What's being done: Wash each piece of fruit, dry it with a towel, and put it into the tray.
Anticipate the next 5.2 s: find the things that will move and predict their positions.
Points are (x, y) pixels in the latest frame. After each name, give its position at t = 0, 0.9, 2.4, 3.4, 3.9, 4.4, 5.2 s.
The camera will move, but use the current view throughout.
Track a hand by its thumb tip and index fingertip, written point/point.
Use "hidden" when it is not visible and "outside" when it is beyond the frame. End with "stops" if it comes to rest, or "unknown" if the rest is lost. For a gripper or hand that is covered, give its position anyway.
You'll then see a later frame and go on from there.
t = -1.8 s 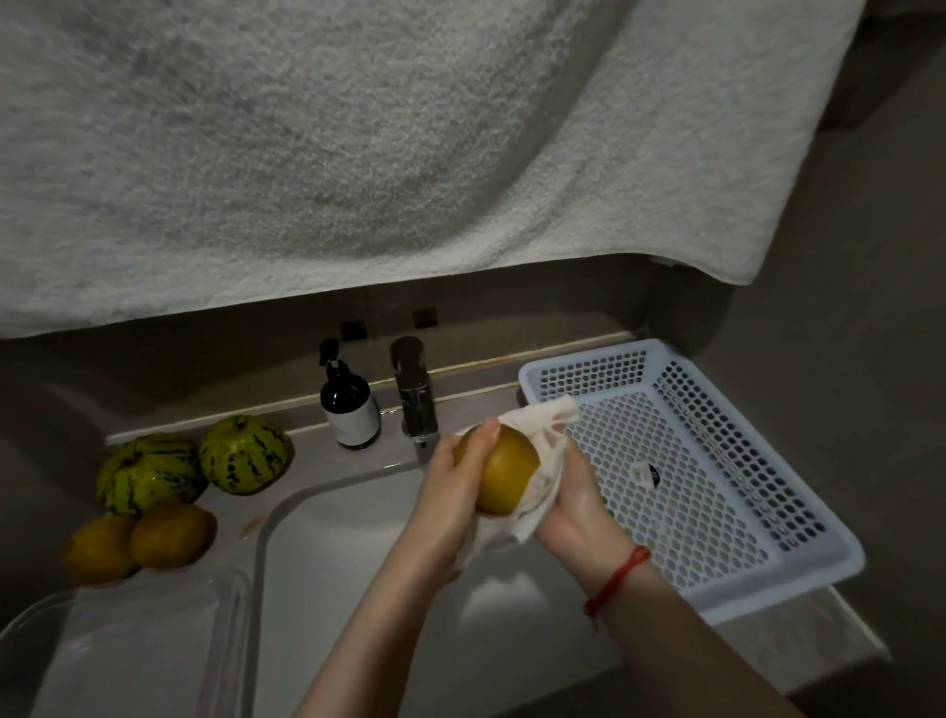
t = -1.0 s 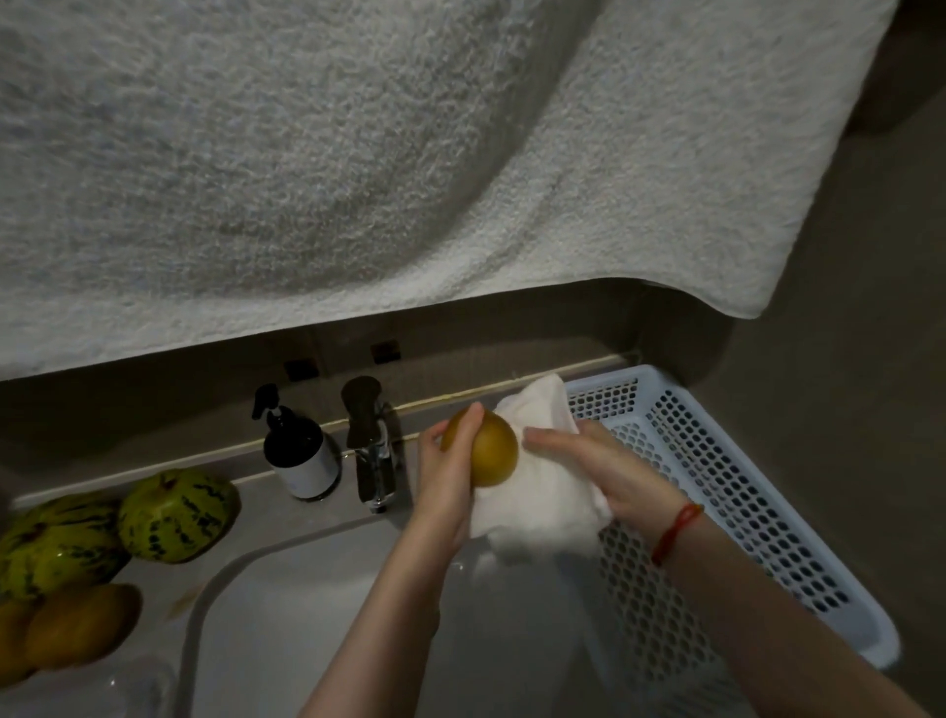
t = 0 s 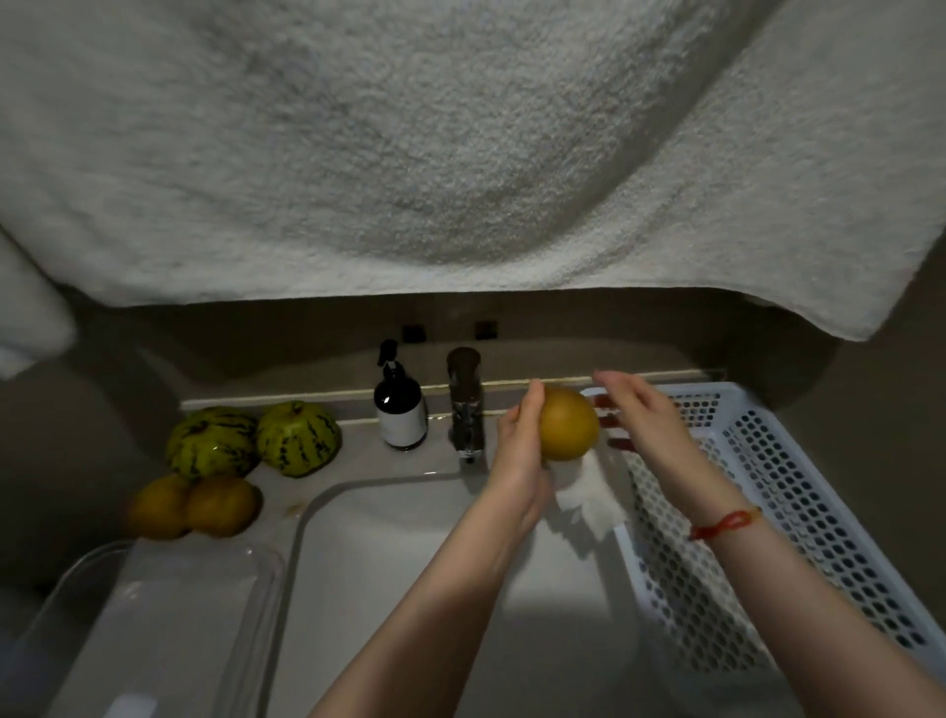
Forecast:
yellow-orange citrus fruit: (565, 423) (200, 593) (202, 605) stops
round orange: (222, 505) (222, 505) (216, 488) (434, 504) (453, 497) (471, 498) (470, 491)
left hand: (540, 382)/(542, 399) (197, 615)/(189, 582) (176, 501)/(198, 480) (435, 483)/(437, 477) (451, 474)/(455, 489) (462, 467)/(478, 488) (456, 468)/(470, 472)
right hand: (598, 367)/(585, 371) (194, 632)/(188, 551) (196, 513)/(232, 478) (494, 383)/(481, 423) (471, 368)/(463, 386) (513, 403)/(492, 425) (468, 477)/(471, 461)

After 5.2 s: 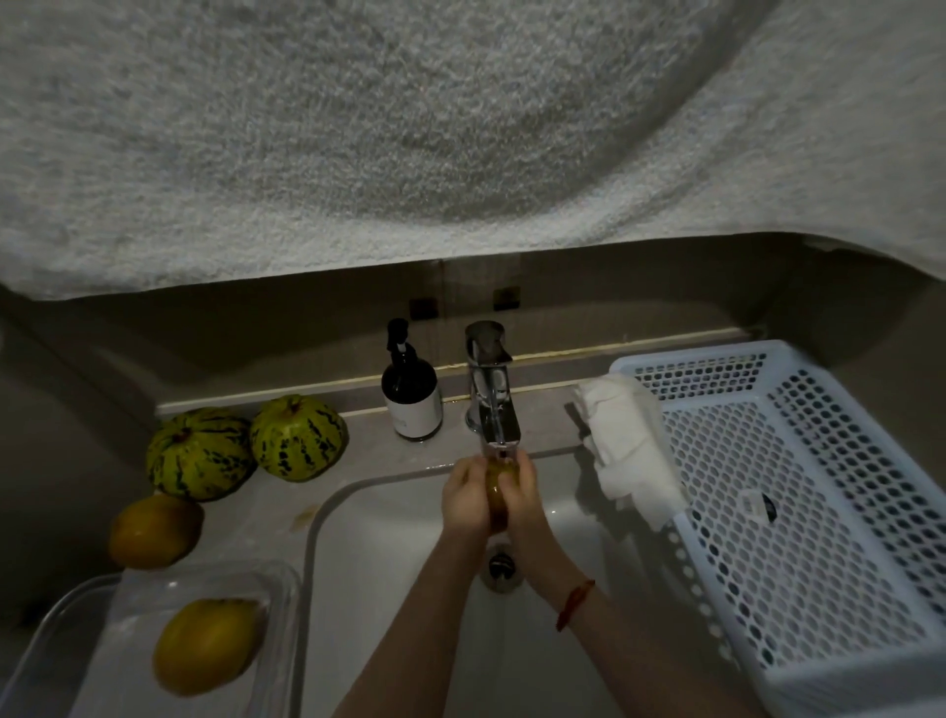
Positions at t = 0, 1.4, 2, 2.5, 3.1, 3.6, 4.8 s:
round orange: (500, 483) (495, 479) (497, 485) (499, 485) (492, 482) (507, 482) (425, 497)
left hand: (483, 459)/(499, 463) (478, 455)/(501, 469) (482, 447)/(502, 448) (472, 448)/(491, 454) (489, 451)/(481, 449) (489, 456)/(505, 462) (405, 466)/(413, 455)
right hand: (497, 468)/(496, 448) (476, 479)/(492, 446) (495, 453)/(497, 463) (487, 461)/(490, 448) (483, 489)/(486, 455) (489, 331)/(508, 378) (440, 468)/(426, 480)

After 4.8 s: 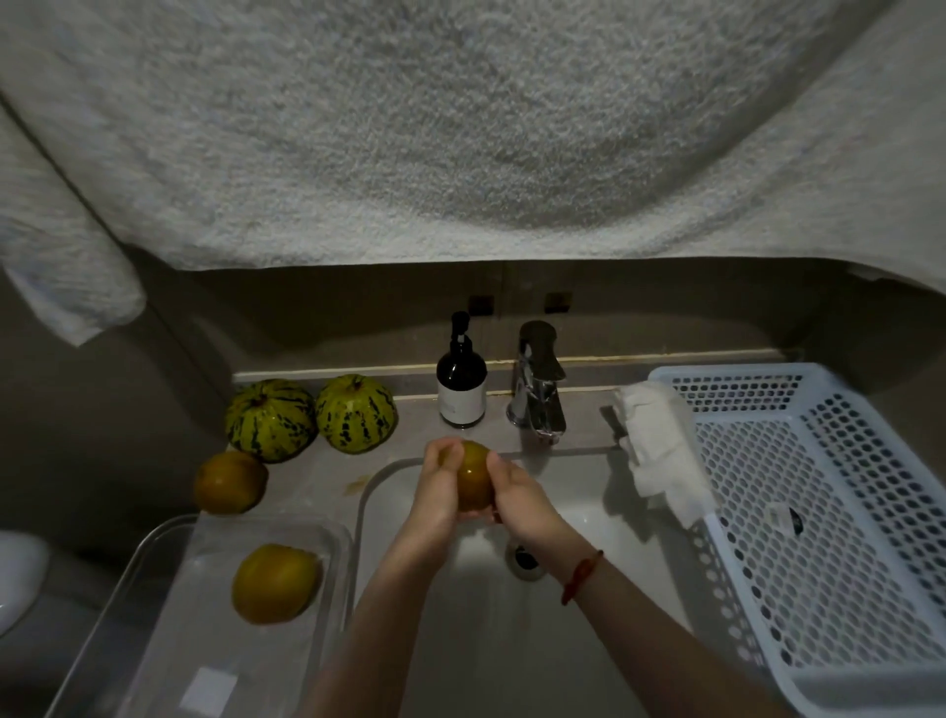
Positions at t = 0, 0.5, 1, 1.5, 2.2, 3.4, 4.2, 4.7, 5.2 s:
round orange: (471, 475) (437, 381) (450, 375) (449, 373) (447, 431) (522, 512) (538, 495) (552, 523) (548, 514)
left hand: (457, 445)/(464, 436) (435, 364)/(424, 358) (444, 358)/(438, 360) (440, 356)/(441, 356) (426, 398)/(459, 394) (508, 454)/(526, 466) (571, 482)/(538, 455) (531, 467)/(532, 469) (536, 474)/(564, 498)
right hand: (488, 449)/(472, 461) (443, 302)/(460, 310) (443, 319)/(458, 317) (446, 312)/(465, 307) (442, 416)/(435, 381) (539, 466)/(513, 452) (538, 491)/(551, 440) (568, 480)/(543, 489) (531, 512)/(544, 450)

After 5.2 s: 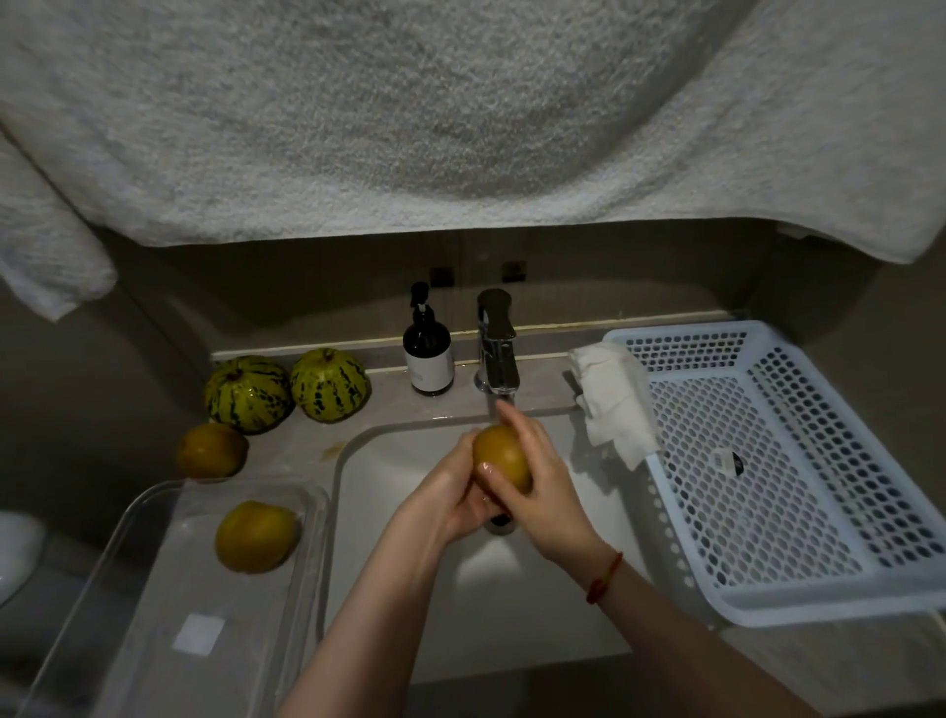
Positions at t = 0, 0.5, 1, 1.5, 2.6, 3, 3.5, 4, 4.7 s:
round orange: (501, 459) (515, 455) (509, 469) (503, 456) (466, 450) (463, 447) (458, 450) (465, 448) (483, 444)
left hand: (491, 425)/(519, 447) (506, 409)/(515, 412) (482, 439)/(498, 445) (479, 404)/(509, 453) (458, 416)/(468, 435) (455, 415)/(468, 433) (446, 418)/(455, 440) (455, 416)/(463, 437) (452, 408)/(467, 424)
right hand: (484, 456)/(494, 400) (523, 424)/(510, 409) (520, 414)/(511, 461) (488, 426)/(484, 414) (521, 348)/(504, 352) (495, 359)/(476, 342) (496, 347)/(473, 329) (506, 354)/(481, 334) (467, 414)/(467, 416)

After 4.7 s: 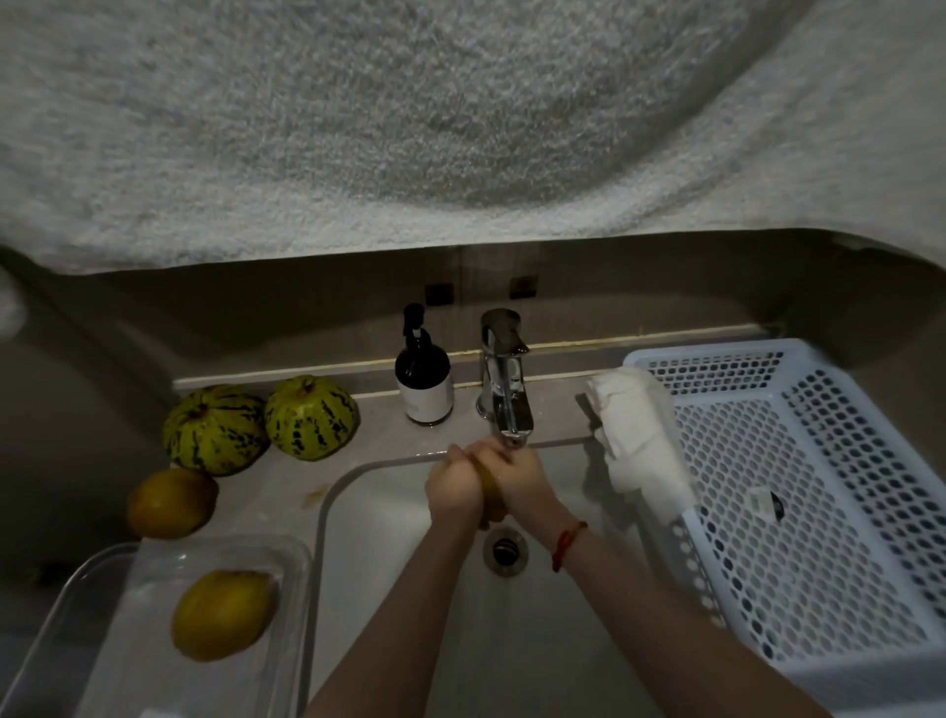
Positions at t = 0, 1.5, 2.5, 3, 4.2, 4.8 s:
round orange: (489, 489) (499, 463) (510, 459) (504, 461) (506, 481) (518, 483)
left hand: (452, 444)/(470, 465) (486, 429)/(508, 432) (495, 447)/(504, 434) (483, 433)/(509, 452) (498, 450)/(502, 451) (492, 439)/(507, 459)
right hand: (470, 453)/(471, 459) (496, 433)/(500, 435) (505, 446)/(512, 432) (482, 484)/(496, 440) (505, 439)/(505, 473) (518, 442)/(500, 449)

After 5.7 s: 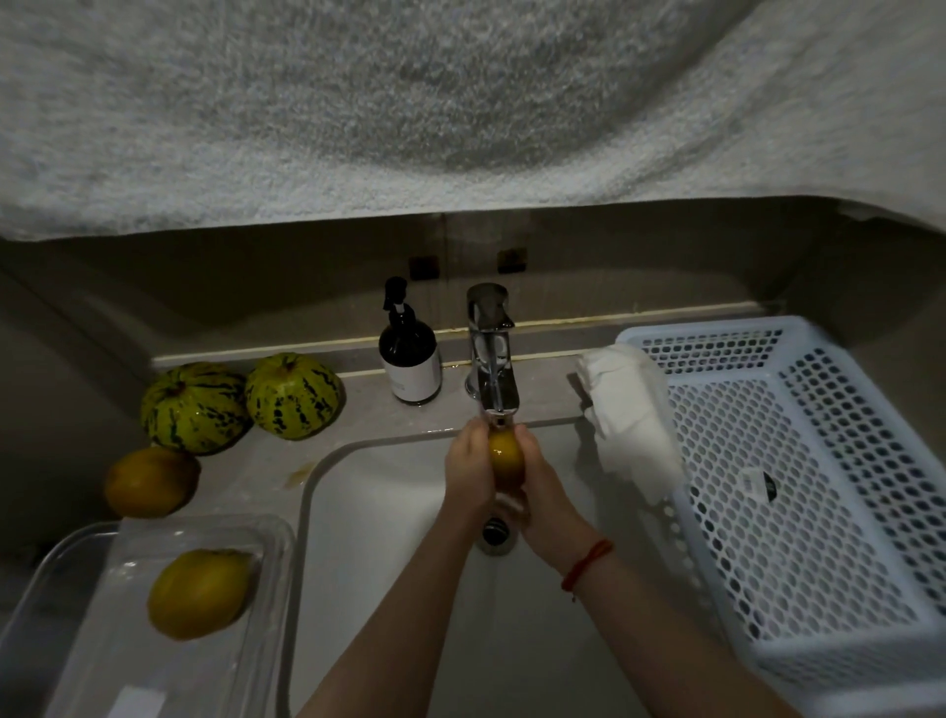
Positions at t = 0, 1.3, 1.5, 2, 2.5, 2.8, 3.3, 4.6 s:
left hand: (483, 415)/(502, 421) (464, 422)/(480, 436) (473, 411)/(496, 425) (497, 431)/(510, 455) (473, 416)/(500, 445) (480, 419)/(495, 441) (470, 420)/(497, 451) (499, 437)/(498, 417)
right hand: (510, 428)/(490, 439) (515, 415)/(503, 417) (485, 415)/(479, 413) (510, 427)/(507, 438) (468, 445)/(467, 423) (499, 425)/(492, 436) (470, 458)/(471, 424) (528, 419)/(498, 459)

